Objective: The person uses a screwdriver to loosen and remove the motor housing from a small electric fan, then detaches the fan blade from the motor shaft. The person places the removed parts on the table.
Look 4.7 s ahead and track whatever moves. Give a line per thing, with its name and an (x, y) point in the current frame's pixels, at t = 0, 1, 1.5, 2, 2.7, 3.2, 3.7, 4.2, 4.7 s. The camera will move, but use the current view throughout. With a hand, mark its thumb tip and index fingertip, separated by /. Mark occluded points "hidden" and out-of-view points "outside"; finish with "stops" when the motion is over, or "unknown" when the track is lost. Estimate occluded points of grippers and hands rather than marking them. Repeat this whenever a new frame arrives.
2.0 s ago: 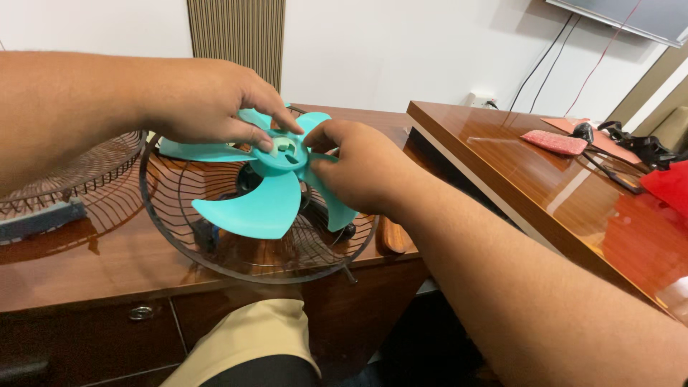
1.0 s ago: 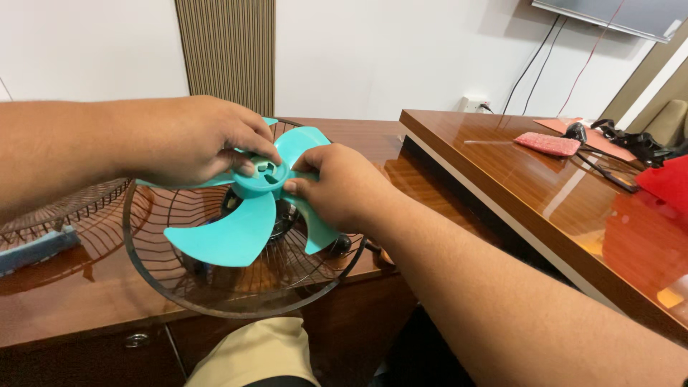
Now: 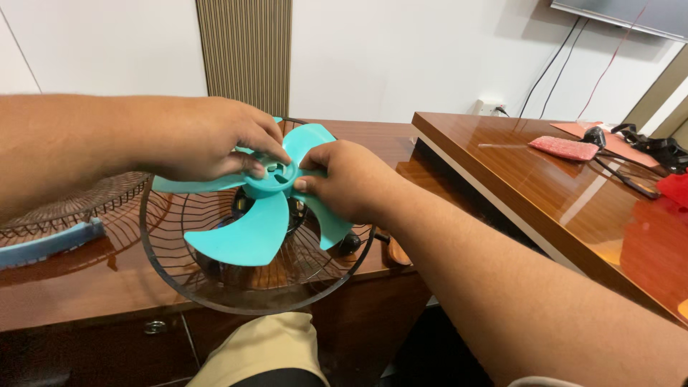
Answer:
left hand: (262, 178)/(290, 164) (264, 181)/(284, 168) (275, 175)/(255, 149) (263, 179)/(251, 170) (259, 162)/(258, 158) (265, 140)/(262, 155) (267, 140)/(263, 152) (263, 138)/(261, 156) (268, 144)/(259, 158)
right hand: (297, 187)/(303, 176) (295, 188)/(304, 179) (291, 186)/(305, 175) (292, 186)/(304, 179) (297, 186)/(307, 180) (299, 187)/(307, 180) (301, 192)/(311, 184) (303, 190)/(313, 187) (303, 186)/(310, 179)

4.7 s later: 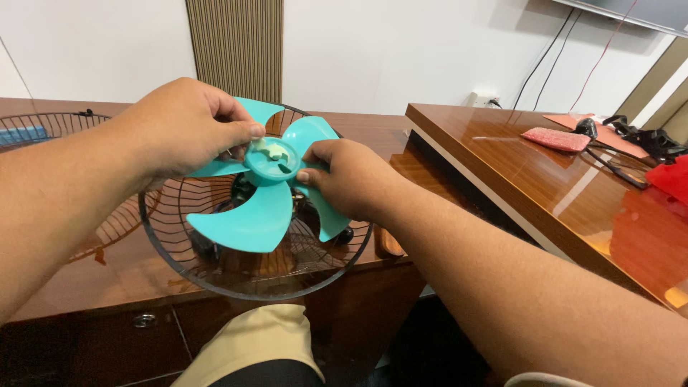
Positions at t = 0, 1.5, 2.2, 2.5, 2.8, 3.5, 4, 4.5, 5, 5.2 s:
fan assembly with teal blades, wire guard and motor: (264, 193) (265, 190) (264, 195) (263, 193) (266, 194) (258, 185) (263, 189) (249, 190) (247, 184) (242, 186)
black-handled screwdriver: (340, 233) (340, 233) (340, 233) (340, 233) (340, 233) (340, 233) (342, 237) (399, 202) (477, 184) (492, 190)
left hand: (262, 133)/(253, 148) (256, 167)/(254, 168) (259, 168)/(279, 153) (257, 168)/(272, 156) (253, 165)/(273, 154) (266, 228)/(253, 176) (258, 231)/(268, 188) (215, 225)/(252, 178) (220, 190)/(238, 163) (216, 172)/(229, 151)
right hand: (298, 177)/(306, 170) (294, 174)/(300, 169) (294, 174)/(303, 173) (295, 173)/(304, 171) (296, 177)/(307, 171) (401, 192)/(408, 185) (326, 245)/(337, 217) (425, 193)/(424, 197) (580, 150)/(544, 162) (591, 168)/(557, 171)

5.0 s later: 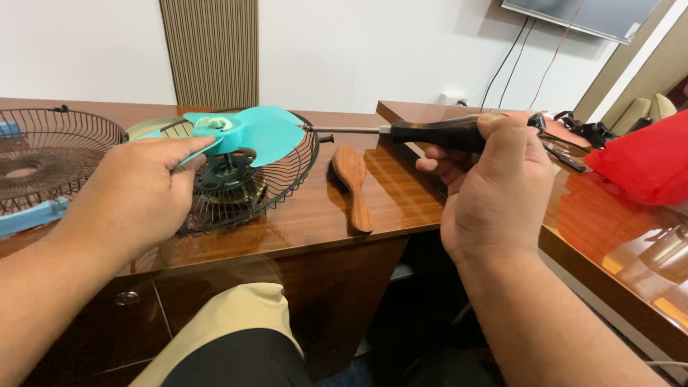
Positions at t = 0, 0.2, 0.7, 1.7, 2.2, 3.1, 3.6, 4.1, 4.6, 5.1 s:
fan assembly with teal blades, wire guard and motor: (222, 161) (218, 162) (232, 162) (236, 115) (239, 126) (266, 121) (243, 136) (250, 184) (258, 195) (254, 195)
black-handled screwdriver: (409, 132) (425, 142) (397, 182) (378, 163) (358, 202) (335, 197) (362, 142) (330, 139) (319, 133) (350, 152)
left hand: (197, 166)/(214, 142) (192, 148)/(205, 130) (181, 135)/(191, 152) (160, 100)/(165, 99) (166, 105)/(179, 102) (213, 95)/(222, 104) (152, 112)/(193, 132) (164, 182)/(184, 184) (183, 203)/(193, 214) (184, 184)/(140, 168)
right hand: (500, 112)/(474, 124) (513, 130)/(489, 135) (472, 171)/(452, 173) (453, 150)/(435, 153) (395, 142)/(400, 143) (296, 152)/(314, 121) (296, 145)/(292, 99) (268, 154)/(265, 116) (259, 162)/(249, 122) (266, 160)/(276, 102)

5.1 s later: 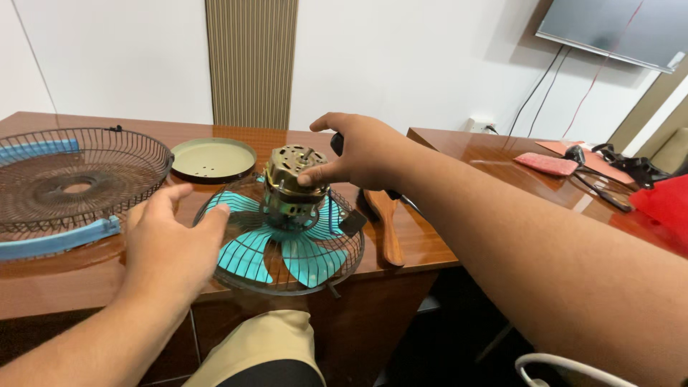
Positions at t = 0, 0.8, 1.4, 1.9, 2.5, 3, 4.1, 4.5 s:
black-handled screwdriver: (392, 192) (502, 255) outside outside hidden hidden (408, 195) (395, 207)
left hand: (222, 206)/(183, 188) (305, 285)/(297, 201) (277, 242)/(279, 167) unknown
right hand: (302, 187)/(314, 129) (437, 205)/(444, 201) (665, 303)/(565, 217) outside/(647, 263) outside unknown

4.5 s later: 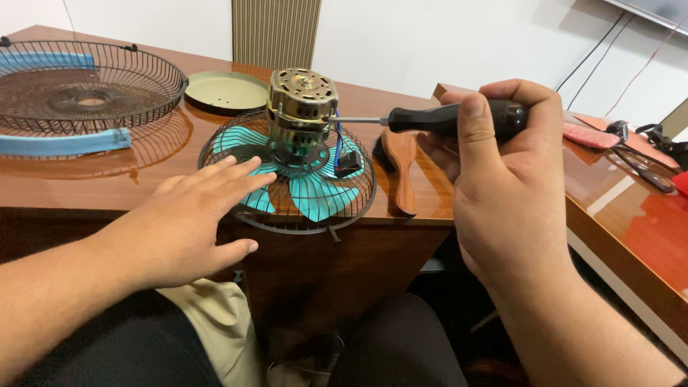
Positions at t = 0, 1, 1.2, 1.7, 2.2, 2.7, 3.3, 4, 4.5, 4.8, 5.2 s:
black-handled screwdriver: (411, 119) (420, 107) (428, 106) (418, 113) (419, 106) (410, 101) (428, 79) (433, 67) (421, 85) (408, 106) (423, 87)
left hand: (251, 246)/(268, 171) (247, 249)/(272, 178) (254, 246)/(276, 177) (255, 242)/(264, 172) (250, 249)/(266, 174) (266, 226)/(264, 169) (280, 156)/(262, 106) (288, 167)/(281, 149) (297, 181)/(304, 153) (300, 186)/(306, 157) (298, 184)/(292, 164)
right hand: (477, 98)/(486, 88) (457, 107)/(494, 82) (475, 111)/(520, 88) (466, 119)/(502, 94) (459, 112)/(500, 87) (446, 111)/(486, 77) (479, 96)/(519, 67) (489, 59)/(533, 26) (472, 76)/(510, 47) (455, 101)/(492, 65) (479, 88)/(548, 44)

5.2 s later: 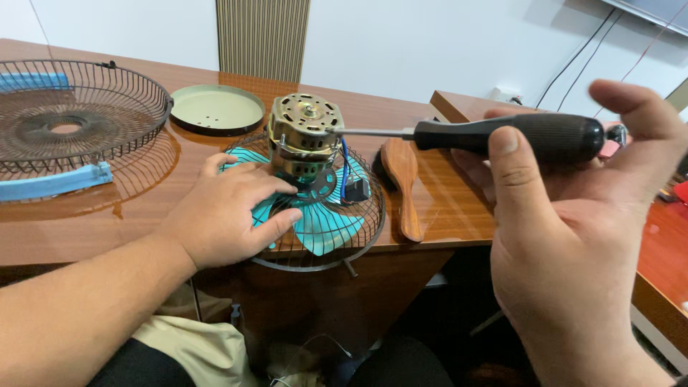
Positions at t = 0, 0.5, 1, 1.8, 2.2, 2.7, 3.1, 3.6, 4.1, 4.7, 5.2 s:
fan assembly with teal blades, wire guard and motor: (301, 181) (299, 183) (295, 181) (295, 183) (295, 183) (294, 182) (294, 182) (296, 183) (297, 183) (296, 184) (289, 200)
black-handled screwdriver: (439, 135) (424, 120) (396, 69) (368, 42) (370, 47) (374, 49) (386, 34) (384, 29) (354, 0) (357, 2) (355, 14)
left hand: (295, 220)/(289, 195) (282, 211)/(260, 152) (279, 217)/(281, 152) (278, 217)/(278, 159) (279, 216)/(282, 158) (278, 215)/(282, 158) (280, 218)/(284, 160) (280, 217)/(283, 159) (278, 220)/(285, 162) (277, 220)/(284, 163) (248, 266)/(242, 192)
right hand: (505, 143)/(583, 96) (486, 126)/(537, 90) (454, 22)/outside outside outside/(428, 1) outside outside/(445, 11) outside/(448, 2) outside/(440, 11) outside outside

